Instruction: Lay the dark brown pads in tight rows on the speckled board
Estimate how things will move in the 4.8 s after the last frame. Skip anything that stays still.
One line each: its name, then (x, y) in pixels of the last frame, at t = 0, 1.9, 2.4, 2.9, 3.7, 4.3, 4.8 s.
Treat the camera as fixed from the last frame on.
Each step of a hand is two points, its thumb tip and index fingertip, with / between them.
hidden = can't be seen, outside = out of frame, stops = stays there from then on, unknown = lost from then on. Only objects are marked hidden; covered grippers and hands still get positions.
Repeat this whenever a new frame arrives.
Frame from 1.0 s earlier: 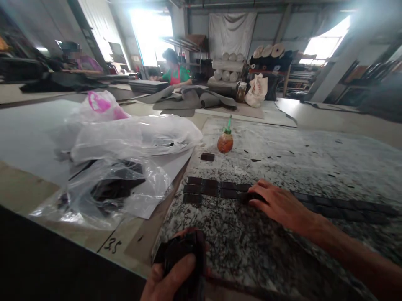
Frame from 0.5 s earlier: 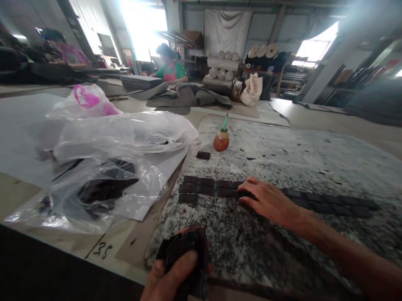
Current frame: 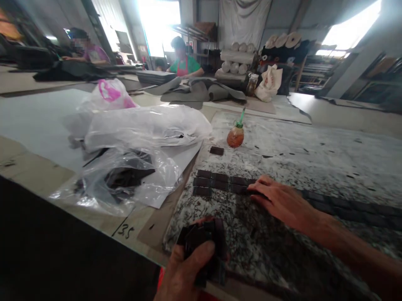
stack of dark brown pads: (202, 244) hidden hidden hidden (215, 254) hidden hidden
dark brown pad: (254, 194) (220, 197) stops
dark brown pad: hidden hidden hidden hidden (253, 206) (242, 202) (235, 200)
right hand: (255, 195)/(248, 192) (222, 202)/(218, 194) (222, 203)/(220, 194) (222, 205)/(220, 204) (259, 203)/(251, 200) (250, 199)/(250, 201) (230, 201)/(226, 194)

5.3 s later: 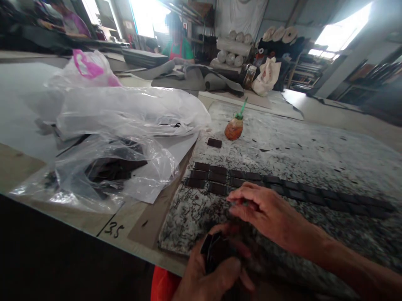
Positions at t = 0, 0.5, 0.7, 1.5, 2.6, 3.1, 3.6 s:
stack of dark brown pads: (219, 253) (263, 292) (277, 291) (279, 273) (276, 262) (277, 262) hidden
dark brown pad: hidden hidden hidden (278, 208) (272, 207) (264, 195) (263, 197)
left hand: (244, 255)/(241, 236) outside outside (298, 265)/(294, 256) (307, 272)/(291, 261) (307, 274)/(299, 267) unknown
right hand: (232, 208)/(225, 203) (278, 279)/(275, 283) (291, 285)/(287, 282) (293, 207)/(290, 211) (284, 212)/(285, 212) (272, 194)/(272, 196) (268, 193)/(266, 195)

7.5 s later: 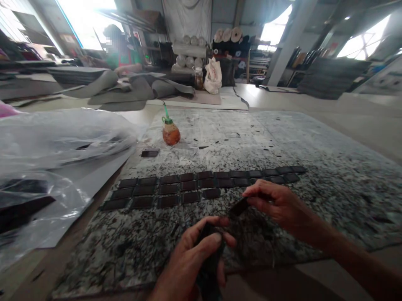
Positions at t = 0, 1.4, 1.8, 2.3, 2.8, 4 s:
stack of dark brown pads: (210, 255) (204, 245) (215, 251) (232, 245) (235, 236) (232, 225)
dark brown pad: (239, 207) (230, 193) stops
dark brown pad: hidden hidden hidden hidden (246, 213) (250, 193)
left hand: (222, 232)/(225, 223) (214, 225)/(221, 220) (213, 224)/(214, 216) (228, 233)/(227, 219) (239, 205)/(243, 207) (239, 207)/(242, 207)
right hand: (249, 199)/(244, 200) (234, 194)/(227, 189) (223, 238)/(217, 233) (237, 245)/(236, 238) (255, 212)/(255, 215) (259, 196)/(256, 196)

